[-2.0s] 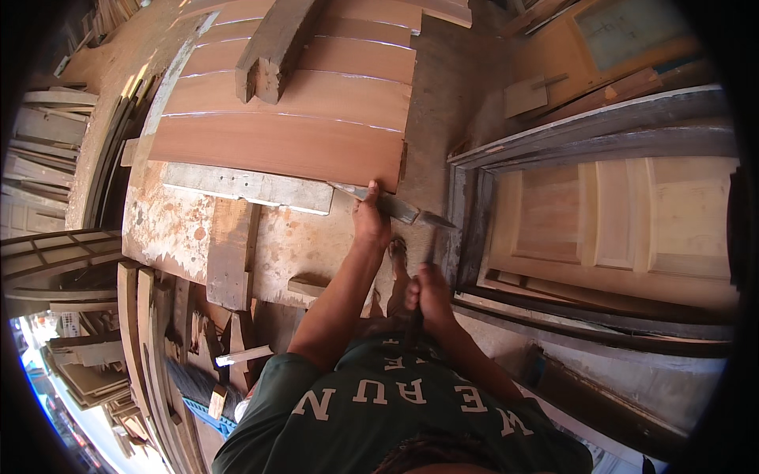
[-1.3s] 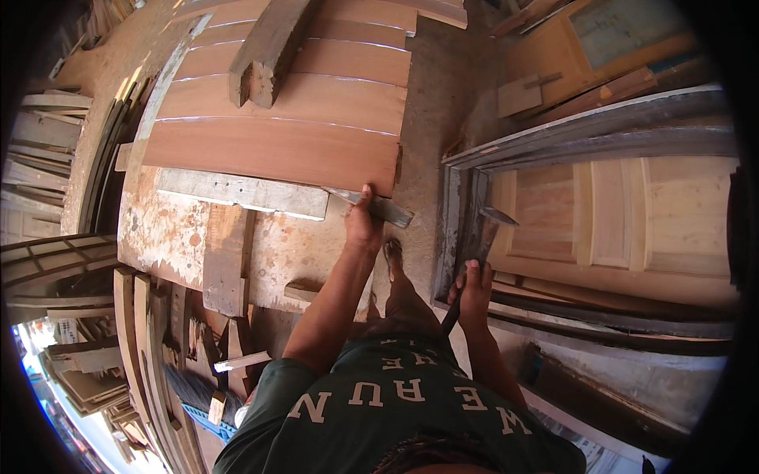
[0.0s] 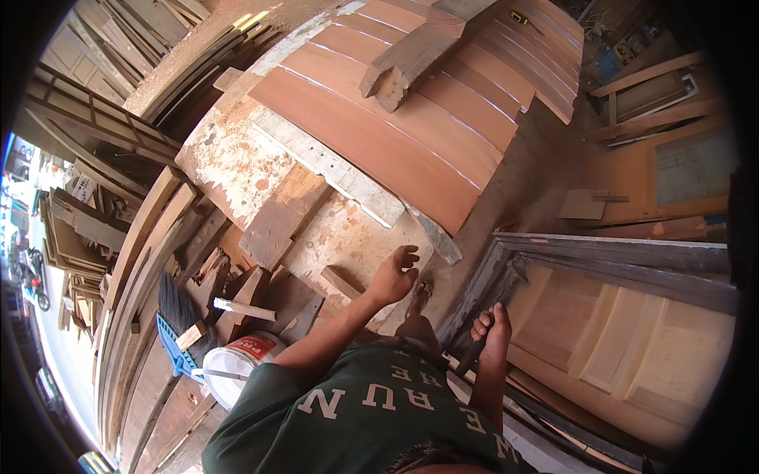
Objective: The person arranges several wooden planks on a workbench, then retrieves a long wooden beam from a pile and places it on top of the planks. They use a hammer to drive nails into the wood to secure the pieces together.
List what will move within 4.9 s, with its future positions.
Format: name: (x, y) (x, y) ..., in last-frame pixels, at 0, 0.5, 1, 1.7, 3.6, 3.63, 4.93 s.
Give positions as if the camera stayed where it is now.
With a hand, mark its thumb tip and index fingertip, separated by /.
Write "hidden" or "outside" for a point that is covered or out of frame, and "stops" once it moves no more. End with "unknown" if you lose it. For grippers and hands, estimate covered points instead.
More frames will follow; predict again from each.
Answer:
hammer with dark handle: (498, 303) (523, 267) (505, 201) (411, 111) (208, 79) (201, 77) (216, 86)
wooden wedge: (343, 282) (349, 283) (271, 189) (238, 111) (247, 101) stops
left hand: (414, 265)/(409, 247) (344, 270)/(318, 271) (254, 180)/(261, 171) (234, 100)/(234, 107) (256, 96)/(255, 103) (255, 96)/(255, 102) (261, 98)/(263, 102)
right hand: (500, 302)/(491, 310) (521, 266)/(518, 276) (502, 206)/(504, 219) (411, 122)/(417, 134) (220, 73)/(214, 77) (216, 72)/(209, 75) (219, 68)/(220, 77)

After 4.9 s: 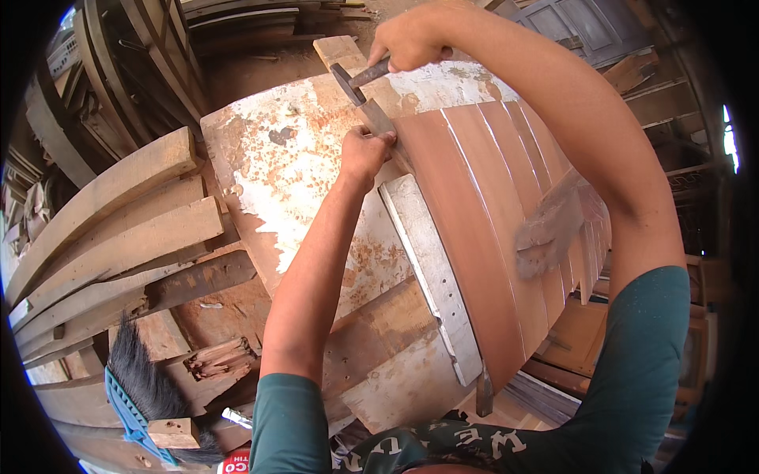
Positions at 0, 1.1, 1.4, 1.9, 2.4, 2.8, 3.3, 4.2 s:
hammer with dark handle: (374, 72) (465, 177) (461, 149) (377, 77) (342, 19) (344, 40) (345, 35) (372, 44)
wooden wedge: (384, 130) (390, 137) (390, 135) (390, 137) (403, 140) (390, 136) (398, 141) (395, 143)
left hand: (402, 137)/(390, 136) (399, 128)/(394, 133) (400, 134)/(395, 136) (405, 140)/(395, 136) (414, 143)/(402, 137) stops
right hand: (410, 58)/(385, 63) (471, 209)/(477, 180) (475, 177)/(474, 149) (398, 46)/(389, 47) (370, 20)/(363, 15) (374, 35)/(365, 30) (392, 38)/(375, 36) (421, 68)/(412, 70)

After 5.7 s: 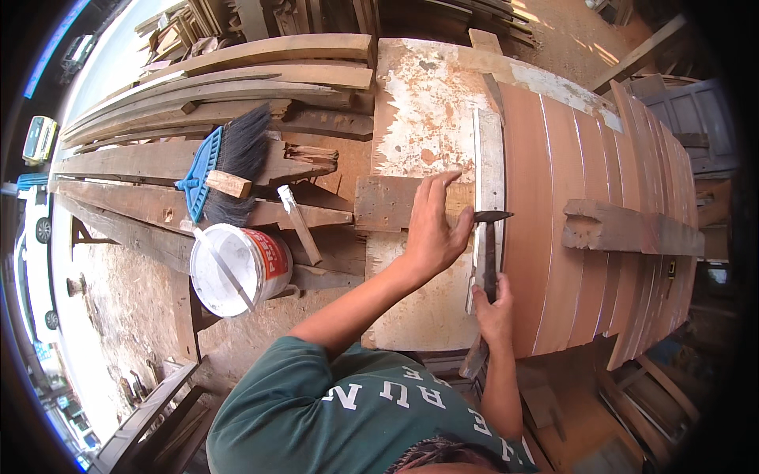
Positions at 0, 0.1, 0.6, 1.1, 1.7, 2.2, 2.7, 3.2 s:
hammer with dark handle: (490, 261) (455, 294) (395, 353) (308, 355) stops
white glue bucket: (240, 269) (240, 269) (240, 269) (250, 253) (255, 254) stops
wooden glue spreader stick: (299, 225) (299, 225) (299, 225) (306, 209) (246, 258) (248, 262) (296, 233) (277, 272)
left hand: (466, 208)/(455, 173) (434, 273)/(434, 243) (263, 297)/(236, 276) (214, 296)/(207, 282) (212, 284)/(209, 257) (214, 289)/(208, 260) (213, 290)/(207, 261) (208, 289)/(212, 261)
right hand: (475, 288)/(483, 277) (444, 309)/(452, 296) (403, 296)/(414, 273) (318, 227)/(329, 212) (281, 264)/(258, 258) (271, 268)/(272, 255) (319, 244)/(331, 249) (307, 298)/(302, 280)

